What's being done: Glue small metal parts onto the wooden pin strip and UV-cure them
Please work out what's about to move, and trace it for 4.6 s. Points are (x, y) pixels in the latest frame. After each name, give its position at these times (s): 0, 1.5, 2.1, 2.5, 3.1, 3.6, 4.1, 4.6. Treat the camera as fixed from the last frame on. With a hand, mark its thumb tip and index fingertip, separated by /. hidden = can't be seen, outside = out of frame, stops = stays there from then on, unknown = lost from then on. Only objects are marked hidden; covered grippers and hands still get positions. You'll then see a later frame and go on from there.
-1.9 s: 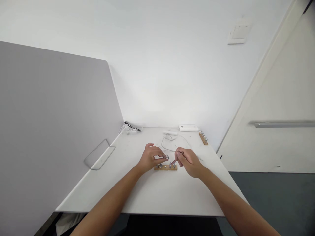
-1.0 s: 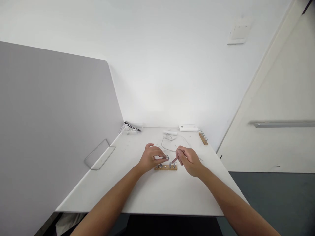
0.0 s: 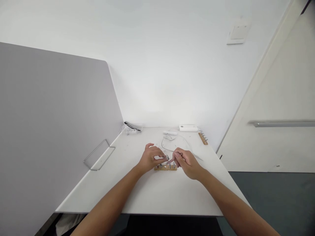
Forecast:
pink metallic pen tool: (174, 159) (178, 154) (177, 150) (176, 158) (180, 152) (179, 153) (179, 154) (182, 155)
right hand: (176, 153)/(175, 162) (179, 149)/(178, 157) (180, 148)/(177, 154) (177, 150)/(177, 160) (183, 145)/(181, 152) (182, 146)/(180, 153) (181, 147)/(180, 154) (181, 148)/(182, 156)

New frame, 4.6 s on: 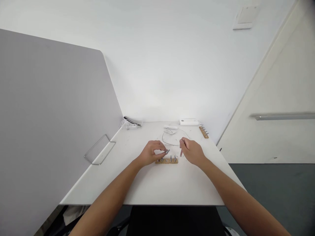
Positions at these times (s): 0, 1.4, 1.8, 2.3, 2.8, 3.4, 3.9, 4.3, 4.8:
pink metallic pen tool: (183, 149) (180, 152) (180, 153) (181, 156) (181, 158) stops
small metal nail-tip stand: (166, 152) (165, 158) stops
left hand: (168, 153)/(168, 154) (166, 160)/(167, 160) (166, 161)/(165, 160) (166, 161)/(165, 160) (168, 162)/(166, 160) (169, 163)/(166, 161) (169, 163)/(166, 162) (168, 164)/(166, 162) (167, 165)/(166, 162)
right hand: (181, 141)/(183, 149) (177, 153)/(179, 153) (177, 154)/(179, 153) (177, 162)/(177, 156) (176, 167)/(177, 159) stops

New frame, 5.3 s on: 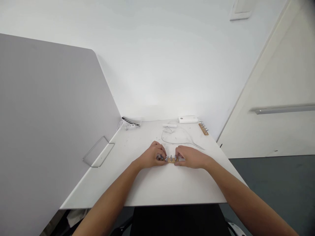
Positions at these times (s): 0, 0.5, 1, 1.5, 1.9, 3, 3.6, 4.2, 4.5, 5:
small metal nail-tip stand: (171, 158) (171, 158) (171, 158) (171, 158) (171, 158) (170, 157) (169, 150) (163, 146) stops
left hand: (166, 163)/(167, 162) (167, 161)/(166, 161) (167, 161)/(165, 161) (167, 160)/(165, 161) (166, 162)/(164, 161) (170, 159)/(168, 161) (168, 152)/(169, 152) (162, 148)/(163, 148) (161, 148)/(163, 147) (162, 148)/(164, 142)
right hand: (177, 165)/(179, 159) (177, 165)/(179, 159) (177, 165)/(179, 159) (177, 164)/(179, 159) (177, 165)/(179, 159) (176, 165)/(179, 159) (177, 162)/(179, 157) (184, 160)/(184, 158) (187, 160)/(186, 160) (189, 158)/(186, 156)

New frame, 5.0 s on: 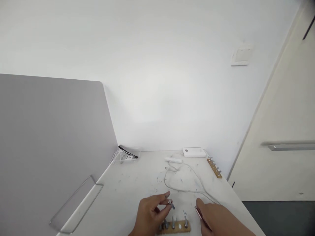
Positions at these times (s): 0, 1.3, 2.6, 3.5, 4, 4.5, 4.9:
pink metallic pen tool: (200, 215) (200, 196) (192, 194) (168, 170) (162, 179) (160, 185) (164, 177)
small metal nail-tip stand: (170, 203) (165, 197) (166, 197) (161, 188) (160, 190) (157, 194) (163, 190)
left hand: (169, 205)/(171, 195) (165, 201)/(168, 203) (167, 199)/(168, 197) (162, 190)/(162, 188) (162, 191)/(162, 191) (161, 191)/(161, 194) (162, 192)/(162, 190)
right hand: (207, 224)/(201, 220) (199, 195)/(196, 199) (193, 196)/(183, 194) (164, 172)/(163, 174) (160, 182)/(159, 186) (157, 189)/(162, 196) (162, 179)/(167, 184)

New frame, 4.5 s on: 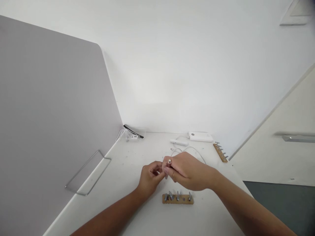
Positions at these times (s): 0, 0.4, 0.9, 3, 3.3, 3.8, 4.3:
pink metallic pen tool: (168, 165) (172, 157) (170, 154) hidden (210, 169) (198, 178) (200, 182)
small metal nail-tip stand: (162, 171) (168, 168) (168, 168) (170, 169) (171, 170) (171, 169) (172, 174)
left hand: (167, 169)/(166, 171) (168, 170)/(167, 168) (169, 171)/(168, 170) (170, 172)/(170, 171) (170, 172)/(170, 172) (170, 173)/(171, 173) (172, 175)/(173, 175)
right hand: (166, 168)/(170, 175) (170, 159)/(174, 163) (169, 156)/(169, 160) unknown

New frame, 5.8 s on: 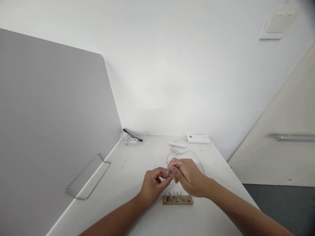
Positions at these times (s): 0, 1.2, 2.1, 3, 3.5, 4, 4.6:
pink metallic pen tool: (176, 167) (176, 174) (175, 172) (178, 163) (174, 181) (182, 163) (177, 168)
small metal nail-tip stand: (169, 174) (171, 177) (170, 181) (173, 178) (169, 181) (173, 178) (173, 178)
left hand: (171, 176)/(171, 177) (173, 178)/(159, 155) (173, 179)/(152, 154) (173, 179)/(152, 154) stops
right hand: (172, 167)/(168, 174) (173, 171)/(180, 190) (172, 171)/(176, 186) (176, 163)/(173, 171) (171, 182)/(174, 194) (179, 164)/(178, 170) (175, 169)/(171, 173)

